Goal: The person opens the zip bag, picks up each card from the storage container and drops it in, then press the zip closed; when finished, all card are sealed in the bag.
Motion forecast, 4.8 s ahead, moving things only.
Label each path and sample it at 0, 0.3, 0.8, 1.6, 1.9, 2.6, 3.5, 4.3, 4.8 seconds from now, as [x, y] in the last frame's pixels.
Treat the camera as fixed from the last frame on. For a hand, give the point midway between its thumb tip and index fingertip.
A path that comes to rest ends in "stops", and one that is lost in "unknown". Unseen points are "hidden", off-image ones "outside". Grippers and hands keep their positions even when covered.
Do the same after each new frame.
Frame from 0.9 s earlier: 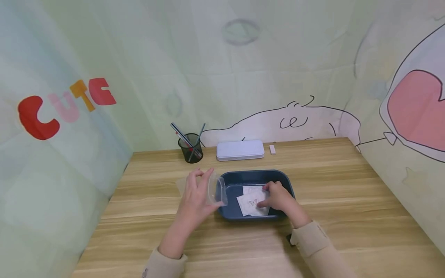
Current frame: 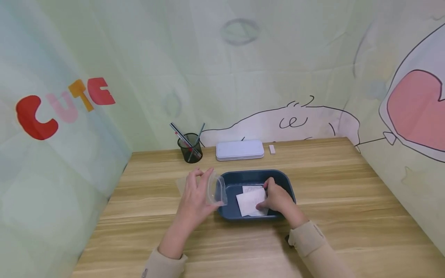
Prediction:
white butterfly card: [251, 202] [250, 201] [249, 196] [242, 176] [236, 180] [223, 191] [224, 194] hidden hidden
left hand: [210, 185] [209, 185] [210, 185] [208, 185] [207, 184] [214, 185] [223, 186] [224, 187] [209, 185]
right hand: [252, 196] [251, 190] [248, 184] [249, 171] [244, 176] [226, 186] [214, 194] [214, 197] [241, 185]

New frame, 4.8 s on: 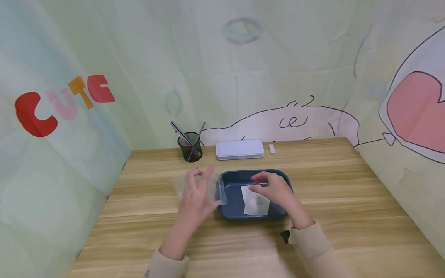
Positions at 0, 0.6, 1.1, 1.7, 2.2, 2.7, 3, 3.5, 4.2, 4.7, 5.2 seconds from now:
white butterfly card: [257, 202] [254, 200] [256, 200] [255, 199] [253, 194] [252, 185] [250, 180] [240, 177] [222, 187] [222, 192] [222, 193]
right hand: [241, 184] [254, 197] [254, 197] [254, 188] [254, 183] [255, 178] [256, 175] [247, 176] [226, 187] [218, 193] [213, 196]

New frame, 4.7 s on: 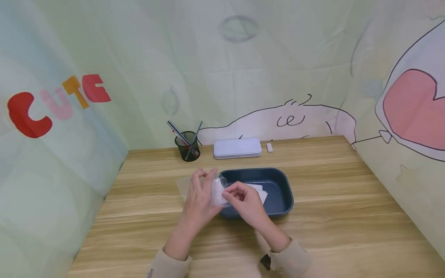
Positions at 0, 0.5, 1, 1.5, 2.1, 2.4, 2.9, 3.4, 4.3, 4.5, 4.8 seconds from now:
white butterfly card: [259, 197] [259, 197] [259, 197] [259, 197] [252, 200] [251, 199] [252, 199] [252, 198] [244, 188] [240, 179] [241, 174]
left hand: [213, 186] [215, 186] [215, 186] [207, 187] stops
right hand: [216, 192] [211, 196] [209, 197] [229, 183] [248, 196] [248, 196] [250, 195] [249, 193] [244, 177] [244, 172] [247, 169]

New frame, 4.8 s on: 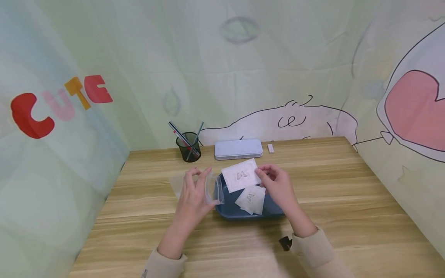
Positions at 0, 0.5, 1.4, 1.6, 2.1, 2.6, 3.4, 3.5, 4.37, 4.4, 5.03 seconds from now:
white butterfly card: [241, 175] [234, 180] [224, 186] [221, 187] [217, 190] [216, 192] hidden hidden hidden hidden hidden
right hand: [248, 169] [242, 174] [229, 181] [226, 182] [216, 185] [211, 188] [206, 193] [206, 193] [243, 186] [244, 187] [249, 195]

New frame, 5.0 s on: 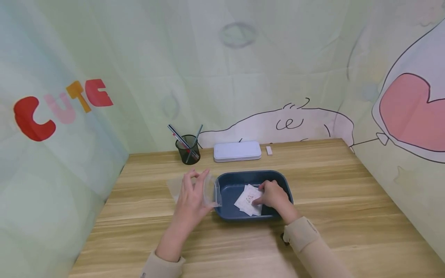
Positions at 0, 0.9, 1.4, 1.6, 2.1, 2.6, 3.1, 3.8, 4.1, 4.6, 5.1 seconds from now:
white butterfly card: [249, 199] [249, 198] [249, 198] [248, 197] [246, 193] [240, 177] [243, 177] hidden hidden [231, 185] [226, 189]
right hand: [248, 196] [248, 196] [249, 190] [248, 188] [247, 184] [246, 173] [243, 175] [230, 179] [227, 181] [216, 188] [209, 191]

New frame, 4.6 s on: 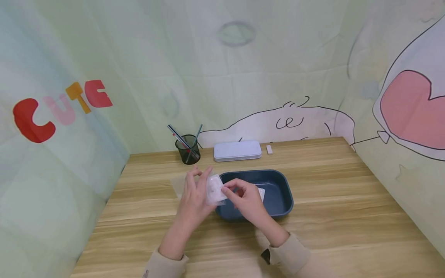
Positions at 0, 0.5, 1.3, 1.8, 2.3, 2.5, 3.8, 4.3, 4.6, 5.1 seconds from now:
white butterfly card: [259, 196] [259, 196] [259, 196] [259, 196] [259, 196] [259, 196] [250, 199] [248, 198] [247, 198] [248, 194]
right hand: [215, 188] [209, 190] [205, 195] [220, 179] [239, 177] [242, 183] [247, 193] [248, 186] stops

